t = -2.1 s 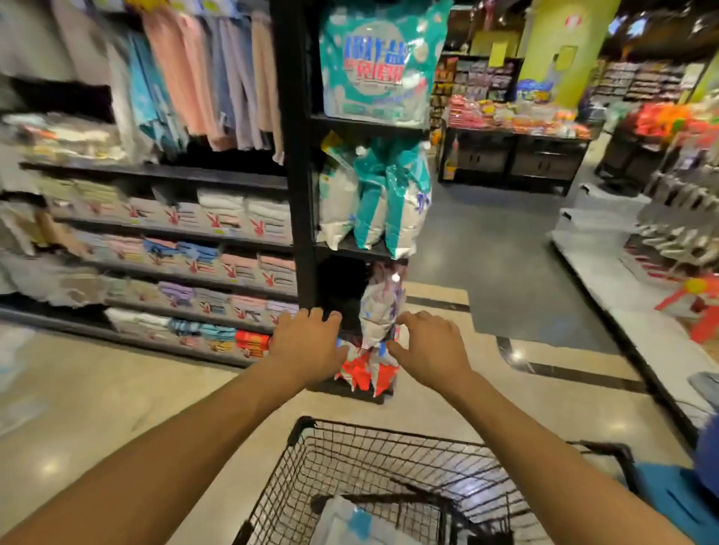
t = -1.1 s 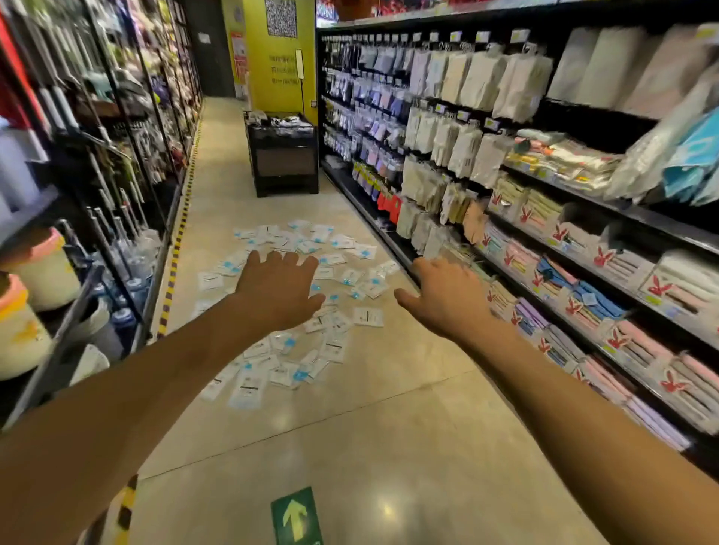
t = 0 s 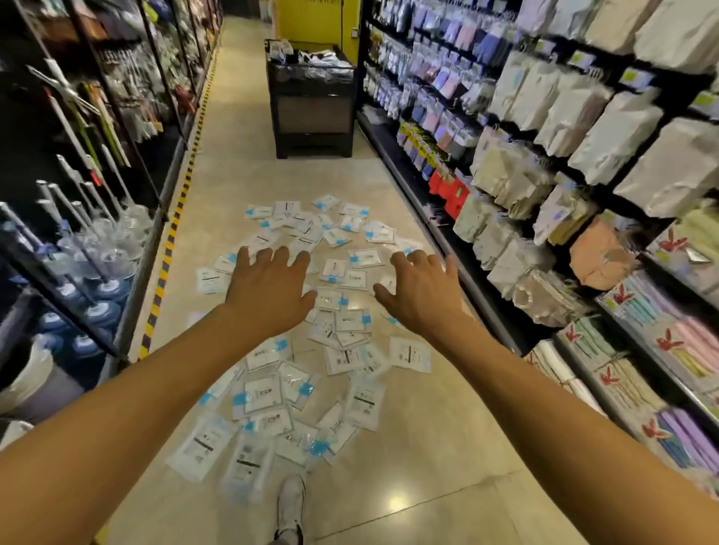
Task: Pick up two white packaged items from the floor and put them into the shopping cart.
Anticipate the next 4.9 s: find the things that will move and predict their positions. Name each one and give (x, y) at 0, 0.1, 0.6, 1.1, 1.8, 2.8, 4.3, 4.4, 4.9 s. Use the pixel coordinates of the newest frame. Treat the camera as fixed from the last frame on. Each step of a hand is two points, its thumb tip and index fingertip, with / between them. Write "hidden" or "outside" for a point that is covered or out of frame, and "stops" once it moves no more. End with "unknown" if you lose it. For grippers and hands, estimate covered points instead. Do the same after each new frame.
white packet with blue tab: (335, 427) (335, 427) (335, 427) (337, 429) (342, 369) (440, 259) hidden hidden hidden
white packet with blue tab: (364, 401) (364, 401) (364, 401) (361, 399) (380, 385) (535, 367) hidden hidden hidden
left hand: (314, 291)/(303, 249) (312, 273)/(305, 237) (329, 347)/(328, 327) (334, 424)/(324, 412) (338, 366)/(332, 362) (441, 252)/(448, 235) unknown
right hand: (376, 284)/(395, 260) (368, 275)/(389, 254) (359, 337)/(372, 333) (364, 402)/(379, 403) (388, 390)/(394, 385) (555, 397)/(593, 383) unknown

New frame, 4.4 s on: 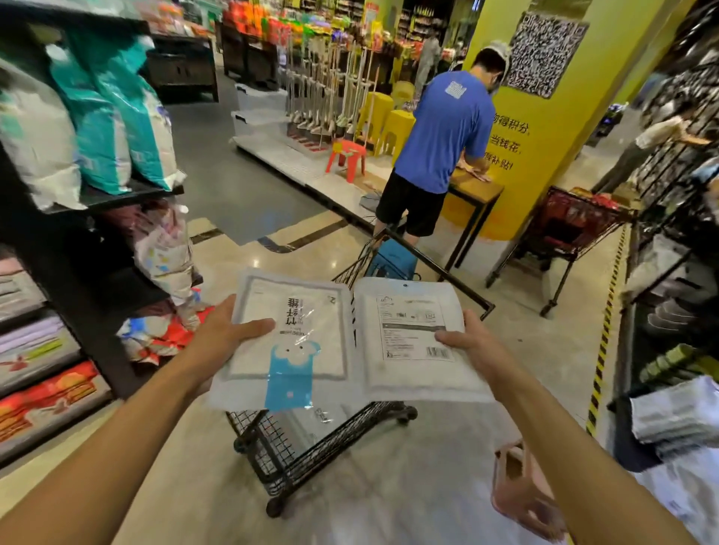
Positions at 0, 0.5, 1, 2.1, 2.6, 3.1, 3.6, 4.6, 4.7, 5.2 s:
white packet with blue tab: (288, 340) (323, 300) (312, 380) (322, 399) (375, 350) hidden hidden hidden hidden hidden
white packet with blue tab: (416, 339) (399, 284) (361, 355) (359, 377) (404, 332) hidden hidden hidden hidden hidden
left hand: (276, 325)/(267, 307) (301, 298)/(288, 284) (306, 377)/(292, 373) (314, 402)/(294, 401) (306, 275)/(272, 267) unknown
right hand: (434, 341)/(443, 312) (410, 281)/(406, 262) (370, 348)/(364, 339) (366, 360)/(370, 351) (317, 260)/(307, 248) outside unknown

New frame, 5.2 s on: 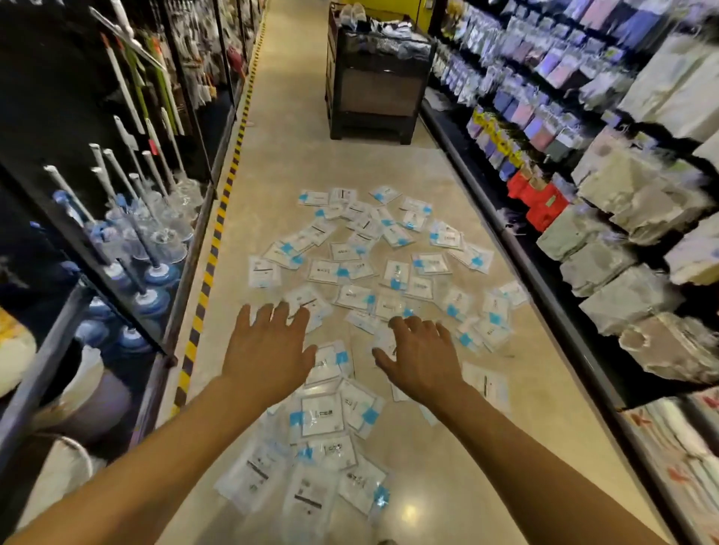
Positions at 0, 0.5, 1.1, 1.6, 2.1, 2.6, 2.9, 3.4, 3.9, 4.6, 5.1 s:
white packet with blue tab: (307, 500) (307, 500) (312, 498) (307, 438) (362, 274) (496, 136) outside hidden hidden hidden hidden
white packet with blue tab: (362, 483) (362, 483) (357, 496) (387, 447) (488, 309) outside outside hidden hidden hidden hidden
left hand: (307, 358)/(290, 327) (301, 468)/(291, 446) (304, 496)/(295, 492) (301, 431)/(296, 416) (344, 268)/(340, 241) (459, 119)/(465, 93) outside unknown
right hand: (373, 347)/(392, 321) (355, 452)/(365, 437) (357, 479)/(368, 470) (396, 434)/(399, 424) (517, 291)/(523, 273) outside outside unknown

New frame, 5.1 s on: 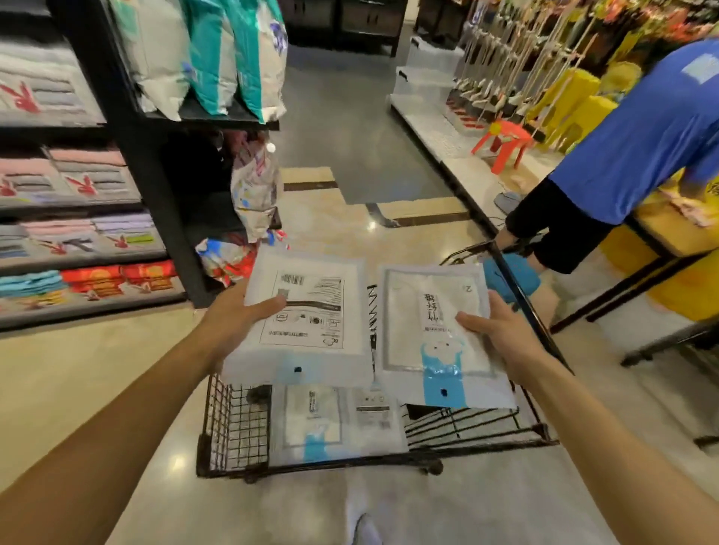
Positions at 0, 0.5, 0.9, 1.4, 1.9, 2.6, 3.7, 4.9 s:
black wire shopping cart: (376, 416) (376, 416) (376, 416) (376, 416) (376, 416) (376, 416) (376, 416) (354, 375)
white packet with blue tab: (303, 318) (305, 391) (308, 414) (309, 419) (323, 402) stops
white packet with blue tab: (440, 334) (385, 389) (376, 410) (375, 413) (388, 397) stops
left hand: (287, 296)/(285, 282) (297, 379)/(290, 365) (301, 408)/(291, 391) (298, 412)/(277, 406) (453, 263)/(438, 232) outside (558, 177)/(527, 150) (560, 343)/(561, 383)
right hand: (457, 316)/(462, 296) (395, 374)/(399, 361) (386, 398)/(390, 389) (392, 402)/(401, 397) (483, 264)/(493, 248) outside (568, 170)/(535, 149) (532, 301)/(502, 282)

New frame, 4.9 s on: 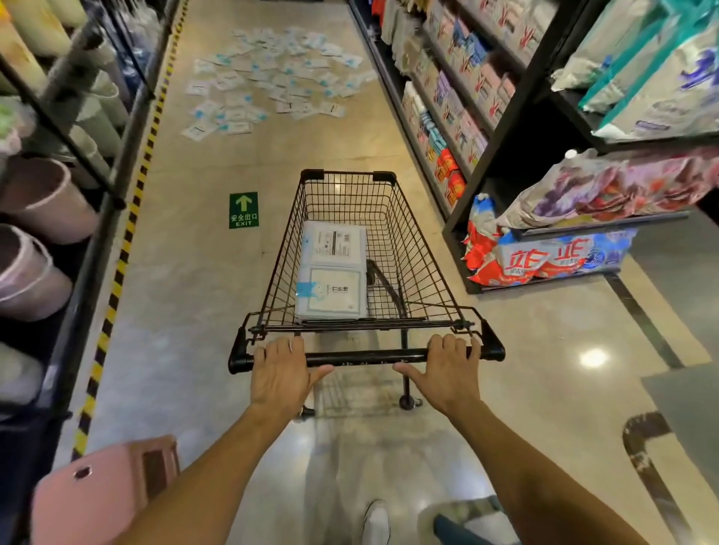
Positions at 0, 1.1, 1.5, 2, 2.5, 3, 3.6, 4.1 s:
black wire shopping cart: (357, 270) (359, 131) (366, 87) (369, 49) (368, 30) (370, 23) (347, 121) (347, 121)
left hand: (332, 363)/(293, 364) (347, 147)/(321, 161) (359, 93)/(337, 101) (367, 45)/(348, 53) (365, 22)/(348, 29) (368, 1)/(356, 1) outside outside
right hand: (396, 360)/(436, 359) (387, 143)/(413, 155) (393, 87)/(415, 104) (395, 45)/(414, 55) (391, 23)/(409, 33) (394, 1)/(407, 8) outside outside

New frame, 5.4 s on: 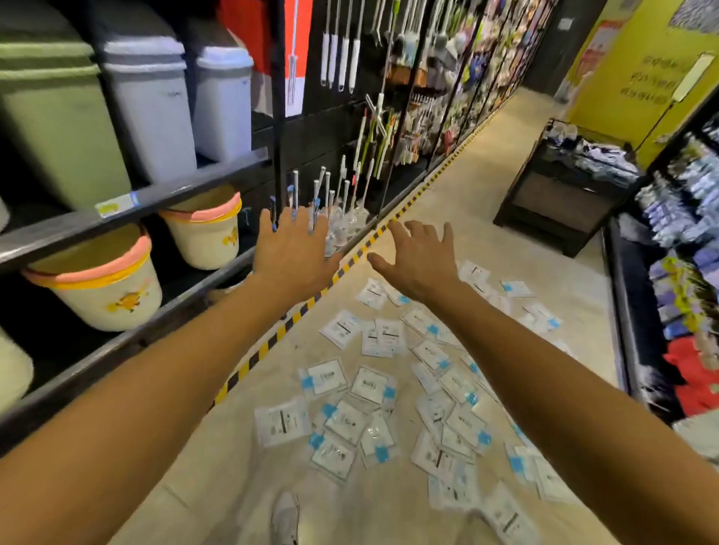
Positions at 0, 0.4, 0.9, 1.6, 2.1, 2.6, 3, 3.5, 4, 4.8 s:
white packet with blue tab: (333, 455) (333, 455) (333, 455) (330, 456) (325, 398) (378, 308) (515, 336) outside outside outside
white packet with blue tab: (346, 421) (346, 421) (346, 421) (342, 420) (372, 379) (444, 333) (619, 427) outside outside outside
left hand: (339, 251)/(320, 213) (311, 315)/(299, 294) (324, 423)/(309, 420) (331, 459)/(318, 469) (317, 401)/(309, 399) (367, 299)/(370, 289) (514, 313)/(514, 306) outside outside outside
right hand: (370, 252)/(391, 226) (344, 322)/(349, 306) (346, 410)/(348, 394) (346, 417)/(349, 407) (376, 376)/(382, 368) (457, 331)/(465, 325) (645, 436)/(660, 444) outside outside outside

